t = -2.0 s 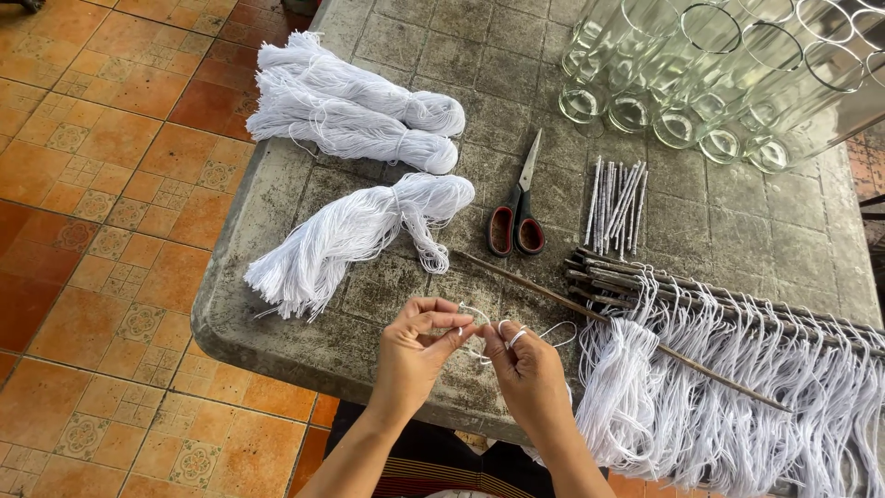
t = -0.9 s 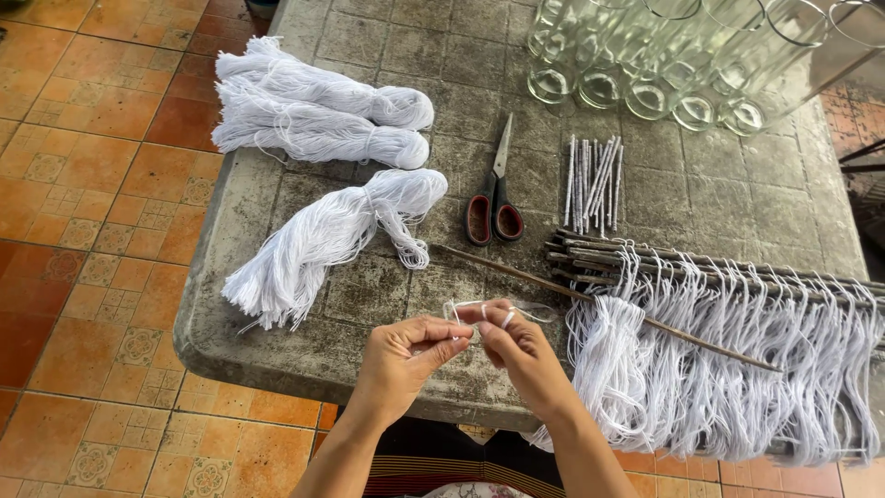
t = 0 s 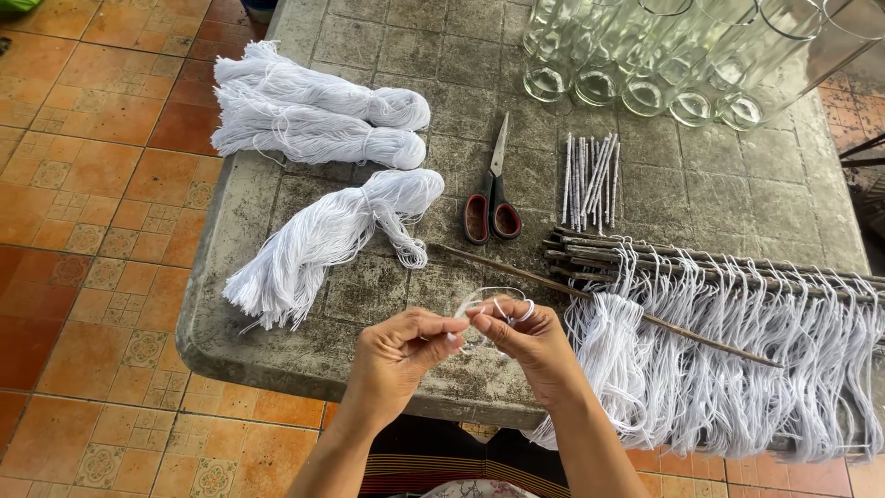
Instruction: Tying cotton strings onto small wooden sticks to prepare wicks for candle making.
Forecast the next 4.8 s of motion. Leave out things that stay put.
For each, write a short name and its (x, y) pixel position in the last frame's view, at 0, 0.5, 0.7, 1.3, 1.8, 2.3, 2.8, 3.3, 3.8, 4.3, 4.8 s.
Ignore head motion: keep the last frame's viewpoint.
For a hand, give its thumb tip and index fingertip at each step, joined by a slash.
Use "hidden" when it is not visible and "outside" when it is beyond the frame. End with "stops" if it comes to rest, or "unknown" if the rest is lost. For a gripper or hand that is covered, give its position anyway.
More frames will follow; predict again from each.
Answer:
white cotton string: (473, 302) (474, 331) (476, 329) (493, 284) (506, 294) (504, 284) (503, 302) (449, 318) (431, 337) (487, 321) (487, 310)
bunch of knotted white strings: (542, 434) (537, 438) (538, 439) (563, 356) (566, 360) (564, 361) (557, 363) (514, 404) (481, 386) (504, 384) (499, 370)
left hand: (459, 346)/(463, 331) (468, 356)/(444, 321) (468, 356)/(446, 323) (387, 310)/(394, 294) (412, 318)/(416, 315) (446, 292)/(446, 287) (410, 312)/(412, 311) (437, 337)/(434, 332) (460, 333)/(455, 323) (495, 344)/(479, 327) (469, 318)/(479, 309)
right hand: (481, 323)/(480, 320) (473, 342)/(464, 340) (472, 344)/(466, 341) (640, 257)/(635, 255) (658, 259)/(658, 259) (582, 295)/(582, 298) (614, 280)/(619, 288) (456, 321)/(451, 308) (474, 349)/(475, 336) (490, 314)/(489, 308) (498, 319)/(494, 312)

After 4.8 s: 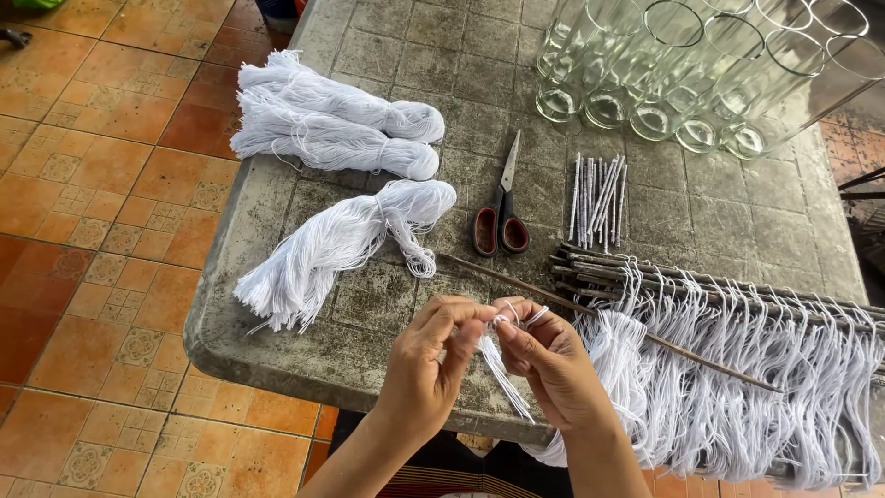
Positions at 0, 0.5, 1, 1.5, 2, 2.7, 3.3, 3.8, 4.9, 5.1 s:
white cotton string: (498, 320) (486, 329) (473, 321) (497, 321) (491, 320) hidden hidden hidden hidden hidden
white cotton string: hidden hidden hidden hidden hidden hidden (410, 248) hidden (544, 323) (530, 315)
bunch of knotted white strings: (506, 379) (513, 391) (505, 378) (513, 380) (484, 359) (460, 330) (420, 311) hidden (551, 403) (561, 406)
left hand: (482, 327)/(491, 318) (478, 327)/(478, 326) (458, 314)/(449, 299) (490, 334)/(486, 319) (487, 317)/(483, 299) (432, 342)/(431, 337) (384, 254)/(391, 249) (394, 258)/(400, 239) (491, 374)/(495, 396) (436, 339)/(439, 361)
right hand: (507, 329)/(503, 323) (501, 318)/(496, 330) (494, 329)/(485, 329) (509, 321)/(490, 327) (501, 326)/(513, 337) (526, 265)/(507, 267) (427, 259)/(434, 260) unknown

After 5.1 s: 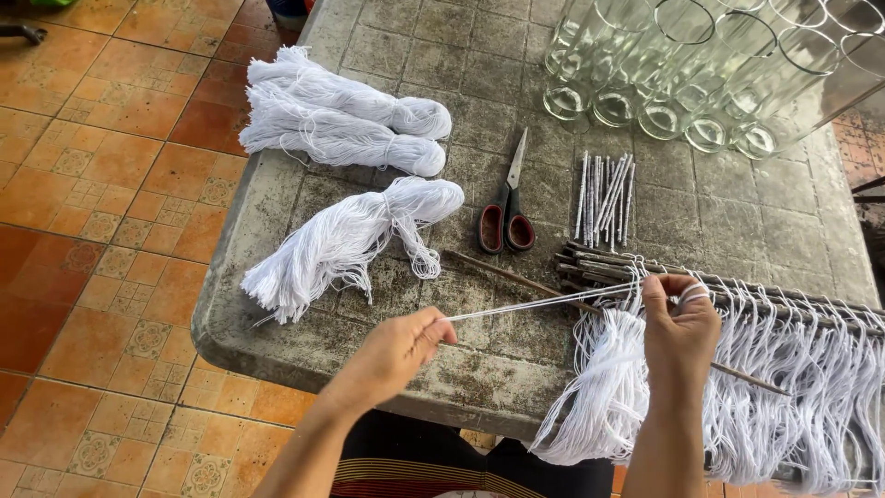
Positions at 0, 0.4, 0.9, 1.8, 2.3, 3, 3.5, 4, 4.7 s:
white cotton string: (539, 303) (430, 324) (405, 321) (446, 305) (449, 312) (444, 317) (556, 307) (520, 289) (470, 292)
bunch of knotted white strings: (570, 394) (553, 362) (539, 356) (546, 368) (552, 369) (549, 370) (562, 381) (569, 373) (545, 416)
left hand: (447, 326)/(450, 348) (385, 307)/(387, 296) (380, 316)/(374, 313) (415, 306)/(409, 308) (443, 318)/(442, 319) (435, 311)/(436, 309) (390, 307)/(407, 314) (448, 316)/(465, 324) (450, 303)/(457, 287)
right hand: (649, 279)/(654, 286) (435, 347)/(439, 319) (418, 338)/(425, 325) (443, 321)/(442, 313) (445, 330)/(444, 323) (441, 331)/(440, 322) (578, 266)/(579, 281) (591, 268)/(592, 266) (471, 313)/(472, 295)

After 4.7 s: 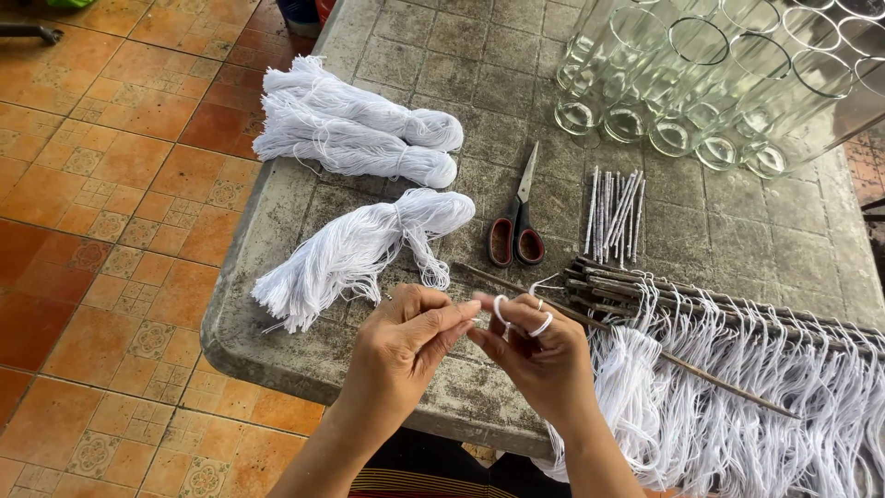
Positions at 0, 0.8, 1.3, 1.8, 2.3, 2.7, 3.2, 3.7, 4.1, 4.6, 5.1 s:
white cotton string: (481, 313) (445, 376) (504, 337) (499, 338) (492, 334) (479, 331) (497, 343) (481, 344) (507, 336) hidden hidden
bunch of knotted white strings: (556, 443) (498, 387) (510, 383) (499, 374) (482, 368) (478, 364) (508, 375) (503, 347) (493, 366) (491, 360) (452, 360)
left hand: (461, 324)/(469, 308) (486, 364)/(480, 350) (506, 355)/(494, 343) (495, 342)/(501, 334) (478, 332)/(483, 339) (464, 322)/(470, 329) (480, 350)/(474, 359) (470, 335)/(461, 330) (499, 352)/(488, 344) (472, 368)/(472, 343) (383, 287)/(397, 280)
right hand: (482, 334)/(483, 316) (503, 369)/(507, 359) (504, 349)/(512, 338) (515, 345)/(512, 335) (507, 336)/(503, 340) (496, 342)/(494, 347) (513, 343)/(492, 338) (486, 367)/(490, 377) (534, 315)/(486, 286) (507, 302)/(483, 293) (414, 284)/(423, 284)

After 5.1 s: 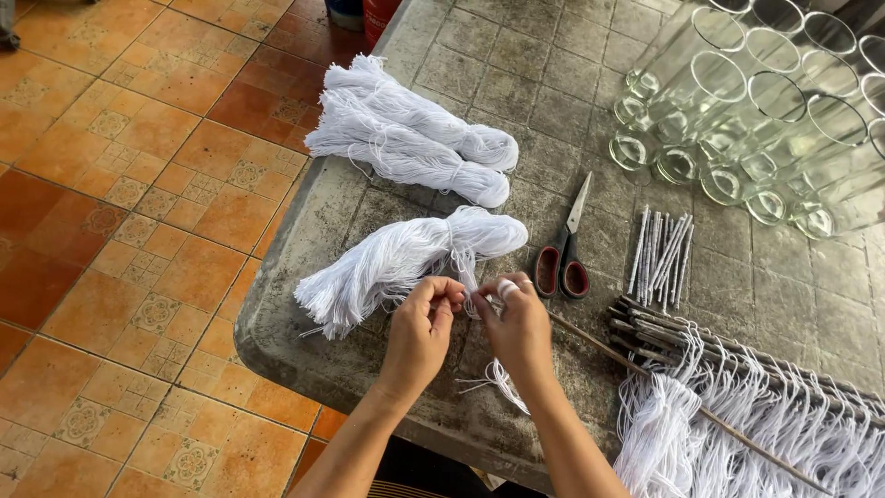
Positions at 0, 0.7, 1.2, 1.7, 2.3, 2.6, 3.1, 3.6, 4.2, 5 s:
white cotton string: (472, 296) (565, 448) (582, 359) (501, 351) (467, 343) (471, 344) (594, 368) (559, 345) (562, 390) (517, 438)
bunch of knotted white strings: (503, 383) outside (599, 400) (629, 397) (594, 381) (598, 385) (598, 408) (609, 410) (606, 385) (616, 395)
left hand: (448, 301)/(465, 296) (482, 309)/(490, 282) (511, 353)/(527, 327) (453, 333)/(456, 326) (426, 341)/(418, 346) (434, 358)/(426, 355) (558, 386)/(575, 385) (477, 334)/(468, 333) (554, 399)/(541, 402) (579, 415)/(602, 408)
right hand: (472, 300)/(479, 300) (589, 477)/(584, 468) (668, 362)/(684, 338) (552, 362)/(557, 350) (495, 355)/(504, 354) (487, 367)/(495, 353) (624, 370)/(641, 373) (659, 360)/(666, 358) (553, 400)/(553, 387) (578, 418)/(584, 405)

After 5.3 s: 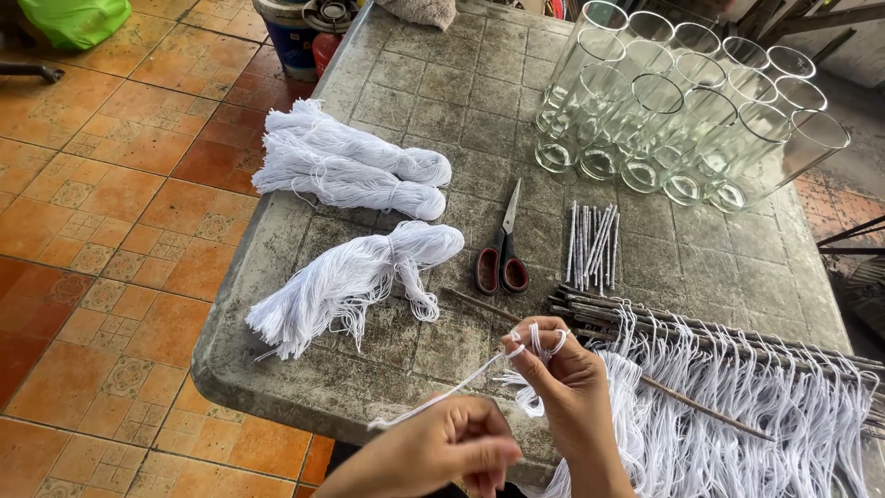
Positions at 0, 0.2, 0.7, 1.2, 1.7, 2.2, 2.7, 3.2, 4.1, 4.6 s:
white cotton string: (449, 391) (502, 362) (507, 364) (487, 349) (461, 383) (469, 367) (452, 382) (475, 363) (506, 350) (487, 361)
bunch of knotted white strings: (527, 396) (524, 403) (515, 400) (509, 400) (501, 404) (510, 337) (522, 383) (514, 392) (496, 423) (500, 426)
left hand: (511, 434)/(500, 440) (507, 381)/(489, 374) (500, 380)/(495, 377) (492, 359)/(485, 347) (479, 354)/(470, 340) (462, 374)/(465, 365) (466, 376)/(473, 371) (502, 411)/(498, 417) (500, 364)/(496, 356) (476, 355)/(475, 359)
right hand: (512, 354)/(512, 347) (508, 355)/(507, 350) (516, 352)/(514, 339) (492, 360)/(492, 352) (481, 373)/(478, 356) (479, 351)/(478, 335) (472, 395)/(469, 378) (510, 359)/(513, 353) (518, 353)/(507, 349) (509, 358)/(502, 361)

